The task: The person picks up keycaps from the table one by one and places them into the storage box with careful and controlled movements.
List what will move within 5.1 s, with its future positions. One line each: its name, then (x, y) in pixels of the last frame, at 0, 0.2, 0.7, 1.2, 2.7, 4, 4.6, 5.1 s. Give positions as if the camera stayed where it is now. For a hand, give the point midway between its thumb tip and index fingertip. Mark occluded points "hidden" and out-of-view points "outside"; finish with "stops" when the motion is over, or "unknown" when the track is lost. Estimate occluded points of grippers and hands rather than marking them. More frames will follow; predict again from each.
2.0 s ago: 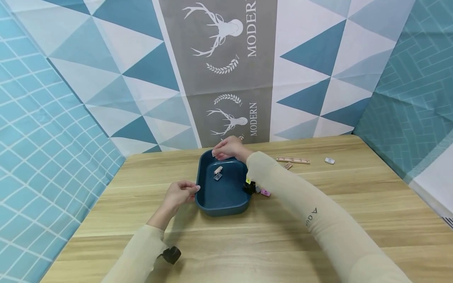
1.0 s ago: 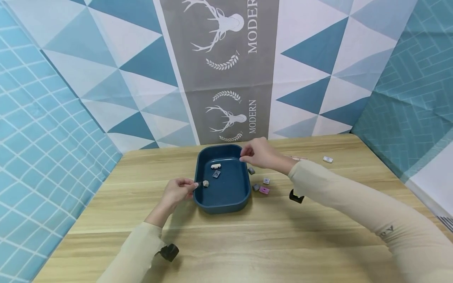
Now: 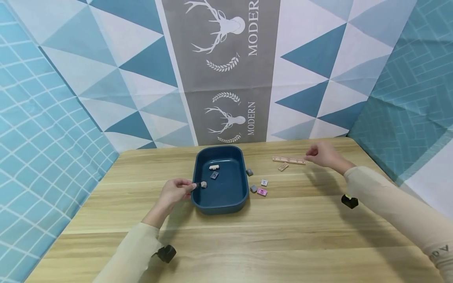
white keycap: hidden hidden (324, 161) (321, 160) (309, 161) (307, 159) (302, 161) (297, 160)
right hand: (303, 158) (311, 157) (324, 164) (321, 164) (311, 162) (306, 158) (299, 159) (294, 158)

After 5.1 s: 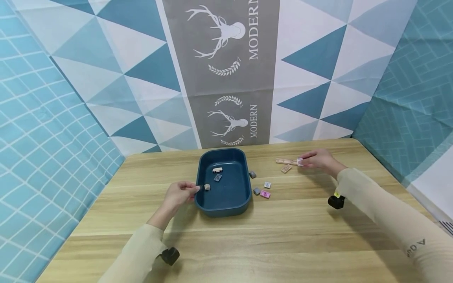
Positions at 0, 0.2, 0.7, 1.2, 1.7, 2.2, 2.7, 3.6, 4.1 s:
white keycap: (300, 162) (297, 161) (285, 163) (281, 163) (277, 160) (266, 160) (252, 155) (233, 150) (223, 151)
right hand: (297, 160) (293, 160) (282, 162) (278, 163) (273, 161) (262, 160) (248, 155) (227, 149) (217, 150)

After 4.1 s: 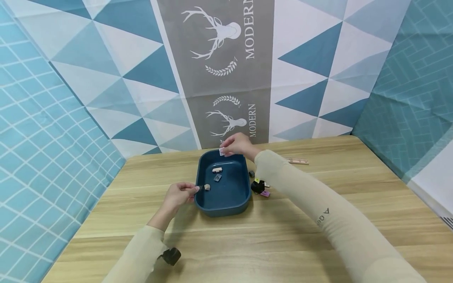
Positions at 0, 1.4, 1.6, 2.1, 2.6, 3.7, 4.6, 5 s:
white keycap: (222, 151) (212, 190) stops
right hand: (216, 150) (237, 154) (245, 153) (258, 154) (275, 154) (301, 158) (301, 161) (302, 155)

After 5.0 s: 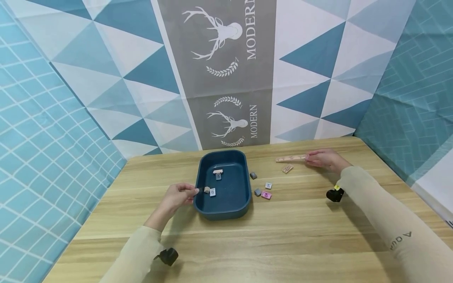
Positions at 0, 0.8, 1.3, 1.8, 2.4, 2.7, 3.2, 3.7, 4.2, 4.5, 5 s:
long peach spacebar keycap: (292, 158) (283, 155) (276, 153) (272, 153) (264, 153) (260, 153) (251, 154) (240, 152) (231, 154) (226, 156) (220, 159)
right hand: (304, 156) (297, 153) (290, 151) (286, 152) (278, 150) (273, 150) (264, 150) (253, 147) (242, 148) (238, 148) (228, 148)

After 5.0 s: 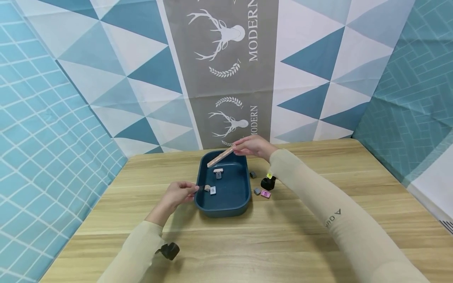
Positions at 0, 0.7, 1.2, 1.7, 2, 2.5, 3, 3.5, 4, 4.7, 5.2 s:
long peach spacebar keycap: (221, 157) (214, 166) (230, 182) stops
right hand: (229, 147) (217, 152) (222, 146) (245, 150) (262, 154) (278, 158) (286, 163) (286, 166) (286, 170) stops

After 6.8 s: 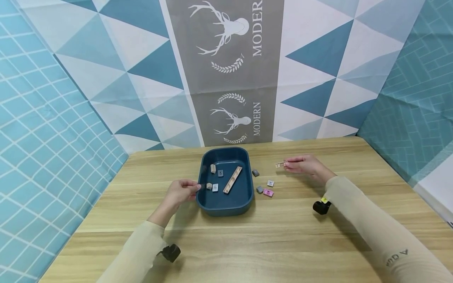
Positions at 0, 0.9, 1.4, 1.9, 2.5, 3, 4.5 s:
short peach keycap: (280, 165) (271, 162) (266, 157) (258, 150) (244, 147) (232, 146) (218, 172)
right hand: (284, 162) (273, 160) (268, 156) (260, 149) (246, 145) (233, 143) (213, 154)

